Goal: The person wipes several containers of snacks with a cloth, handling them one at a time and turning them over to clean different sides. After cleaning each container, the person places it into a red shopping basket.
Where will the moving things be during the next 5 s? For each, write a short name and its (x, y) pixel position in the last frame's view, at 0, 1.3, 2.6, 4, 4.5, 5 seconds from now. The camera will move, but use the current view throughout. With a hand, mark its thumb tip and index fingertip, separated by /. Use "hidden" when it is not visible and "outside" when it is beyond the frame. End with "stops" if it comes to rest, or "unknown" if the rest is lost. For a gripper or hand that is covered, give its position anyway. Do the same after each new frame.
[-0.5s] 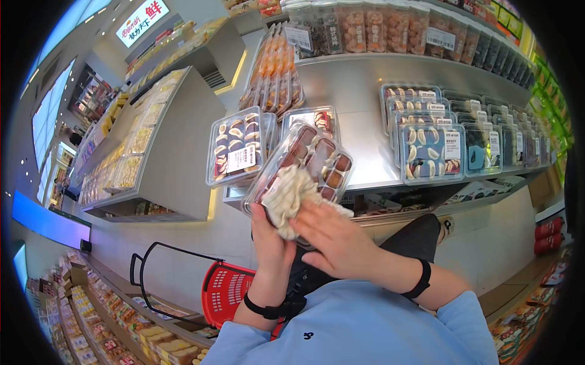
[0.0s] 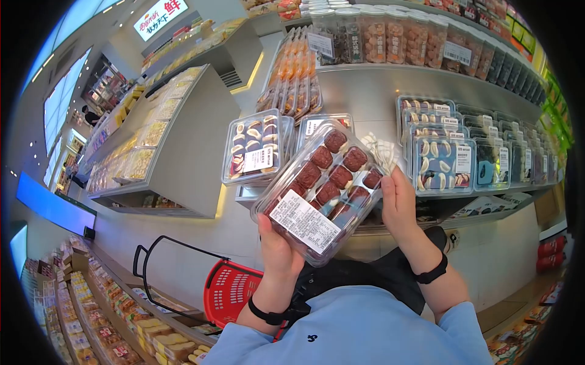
crumpled white cloth: (383, 153) (369, 240) (398, 164) (357, 152) (352, 160) (393, 201)
clear box of stuffed dates: (320, 193) (250, 138) stops
clear box of stuffed dates: (324, 128) (324, 128) (336, 183) (337, 206) (333, 209) (343, 206)
left hand: (253, 211)/(285, 185) (278, 170)/(271, 141) (303, 196)/(316, 186) (296, 196)/(312, 191) (292, 197)/(309, 193) (292, 200)/(312, 195)
right hand: (382, 178)/(378, 161) (386, 234)/(382, 234) (395, 169)/(405, 148) (364, 174)/(355, 163) (358, 179)/(350, 169) (387, 225)/(387, 218)

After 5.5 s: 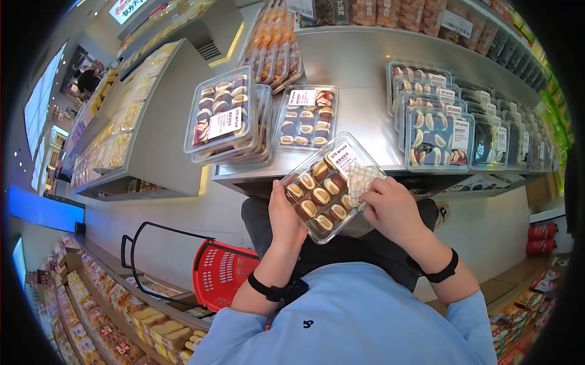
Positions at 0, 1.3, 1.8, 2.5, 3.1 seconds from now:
crumpled white cloth: (362, 182) (294, 171) (371, 167) (385, 140) (318, 175)
clear box of stuffed dates: (329, 187) (341, 181) (321, 180) (350, 169) (321, 183)
left hand: (275, 181)/(298, 175) (285, 180)/(302, 174) (261, 185)/(282, 174) (301, 166)/(318, 161) (255, 182)/(300, 163)
right hand: (369, 210)/(367, 202) (312, 216)/(297, 202) (384, 196)/(377, 184) (376, 206)/(398, 160) (332, 226)/(322, 202)

